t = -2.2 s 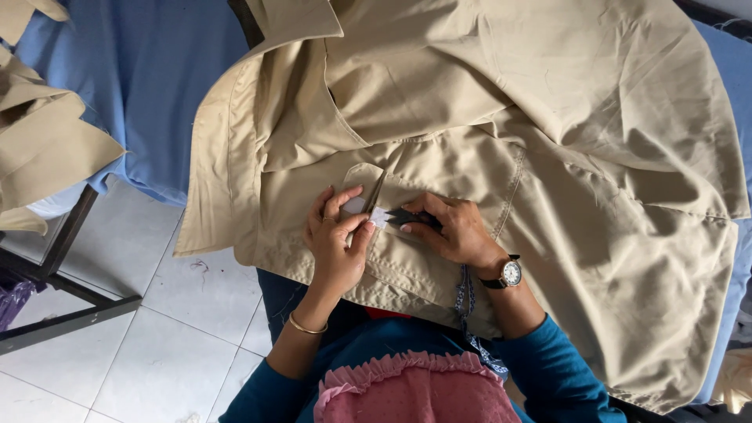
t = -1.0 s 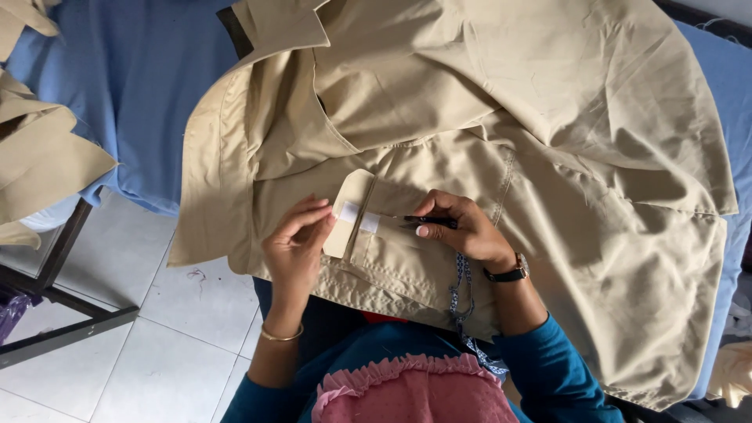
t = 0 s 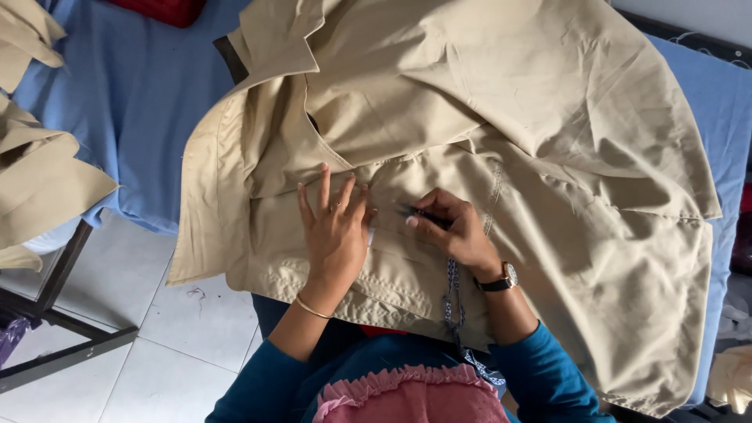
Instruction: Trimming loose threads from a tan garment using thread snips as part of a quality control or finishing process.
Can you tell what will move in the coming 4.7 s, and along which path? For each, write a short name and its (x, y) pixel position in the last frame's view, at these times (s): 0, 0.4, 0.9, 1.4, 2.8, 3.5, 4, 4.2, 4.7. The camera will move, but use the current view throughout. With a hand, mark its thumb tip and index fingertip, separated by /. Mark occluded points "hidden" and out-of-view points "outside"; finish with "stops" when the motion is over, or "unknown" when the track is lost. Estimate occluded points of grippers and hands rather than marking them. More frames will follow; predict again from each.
black thread snips: (425, 215) (411, 208) (398, 209) stops
left hand: (376, 209)/(367, 193) (369, 204)/(364, 189) (361, 198)/(348, 186) stops
right hand: (411, 227)/(413, 212) (397, 218)/(407, 199) (392, 218)/(401, 200) stops

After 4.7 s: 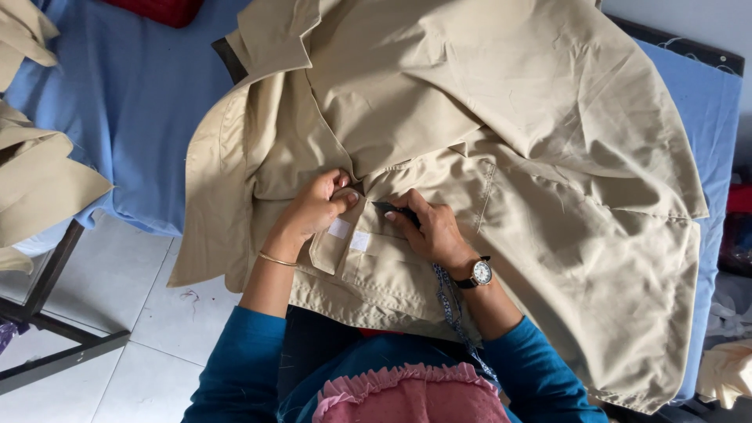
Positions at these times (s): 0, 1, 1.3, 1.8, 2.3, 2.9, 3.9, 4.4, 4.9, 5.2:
black thread snips: (397, 211) (385, 222) (383, 224) (384, 223) (383, 224) (383, 222) (392, 207) stops
right hand: (391, 218)/(395, 206) (371, 225)/(389, 224) (368, 228)/(388, 227) (370, 226)/(388, 225) (370, 225)/(388, 225) (370, 226)/(388, 223) (383, 215)/(394, 200) (386, 212)/(389, 198) stops

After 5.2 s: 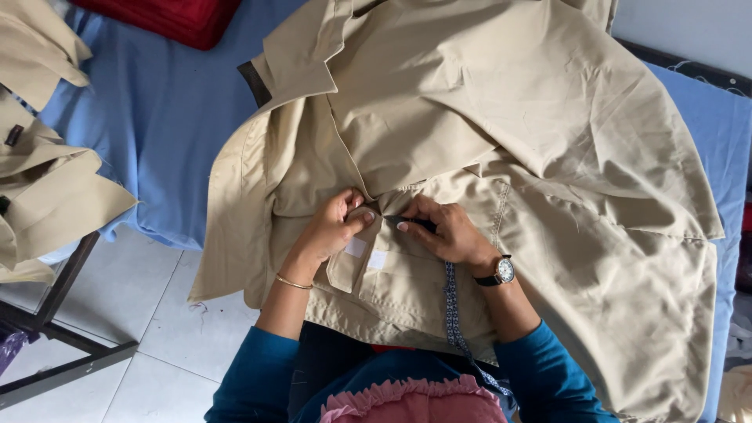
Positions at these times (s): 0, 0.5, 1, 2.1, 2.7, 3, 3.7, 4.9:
tan jacket with pocket flap: (468, 197) (467, 196) (468, 196) (443, 181) (460, 172) (458, 179) (468, 186) (441, 187)
black thread snips: (411, 223) (409, 224) (411, 222) (625, 345) (607, 232) (636, 241) outside (608, 280)
left hand: (373, 217)/(357, 206) (373, 216)/(356, 205) (371, 216)/(355, 206) (340, 192)/(336, 189) (452, 205)/(444, 167) (444, 197)/(431, 195) (494, 246)/(505, 207) (476, 230)/(476, 214)
right hand: (400, 227)/(402, 215) (401, 232)/(406, 217) (405, 228)/(410, 217) (611, 338)/(612, 329) (591, 228)/(608, 213) (611, 228)/(615, 225) outside (584, 265)/(585, 271)

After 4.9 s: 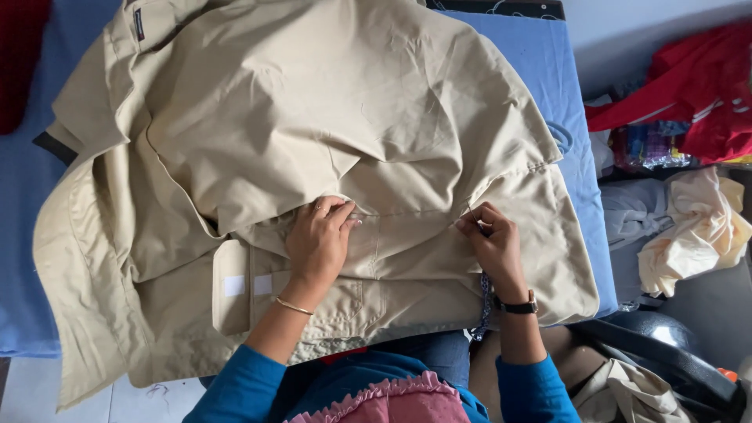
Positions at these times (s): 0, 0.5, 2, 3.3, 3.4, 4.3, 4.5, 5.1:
tan jacket with pocket flap: (305, 194) (300, 192) (307, 193) (312, 194) (313, 195) (301, 176) (307, 179) (351, 161)
black thread snips: (483, 227) (505, 292) (359, 222) (392, 234) (361, 268) (390, 354) (493, 265) (564, 177)
left hand: (355, 222)/(351, 207) (345, 207)/(346, 209) (341, 217)/(343, 219) (249, 302)/(236, 274) (246, 300)/(231, 273) (304, 320)/(282, 276) (318, 314)/(296, 274) (521, 189)/(526, 167)
right hand: (460, 220)/(462, 225) (476, 290)/(481, 297) (357, 230)/(368, 228) (374, 239)/(375, 232) (342, 270)/(337, 253) (372, 358)/(392, 361) (473, 256)/(468, 251) (547, 175)/(565, 179)

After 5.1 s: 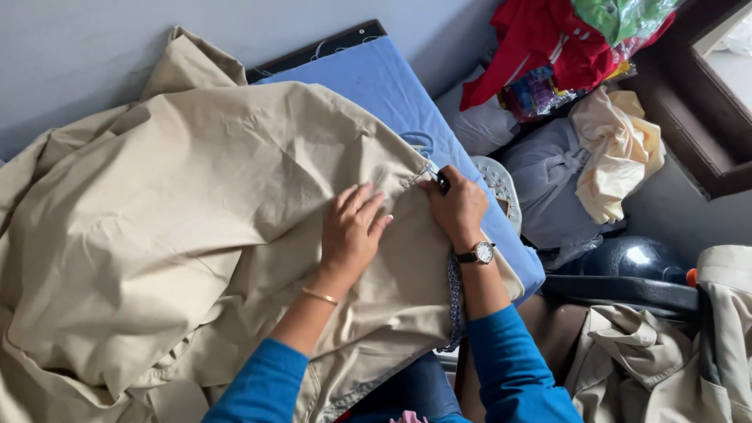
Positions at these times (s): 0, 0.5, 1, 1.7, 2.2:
tan jacket with pocket flap: (217, 264) (224, 240) stops
black thread snips: (438, 179) (432, 184) (417, 193) (406, 201) (411, 195)
left hand: (387, 218)/(381, 196) (383, 197)/(382, 196) (386, 197)/(380, 190) (380, 190)/(378, 199) (363, 190)/(365, 201)
right hand: (422, 183)/(441, 179) (417, 187)/(432, 182) (404, 199)/(415, 194) (398, 209)/(410, 201) (404, 197)/(414, 200)

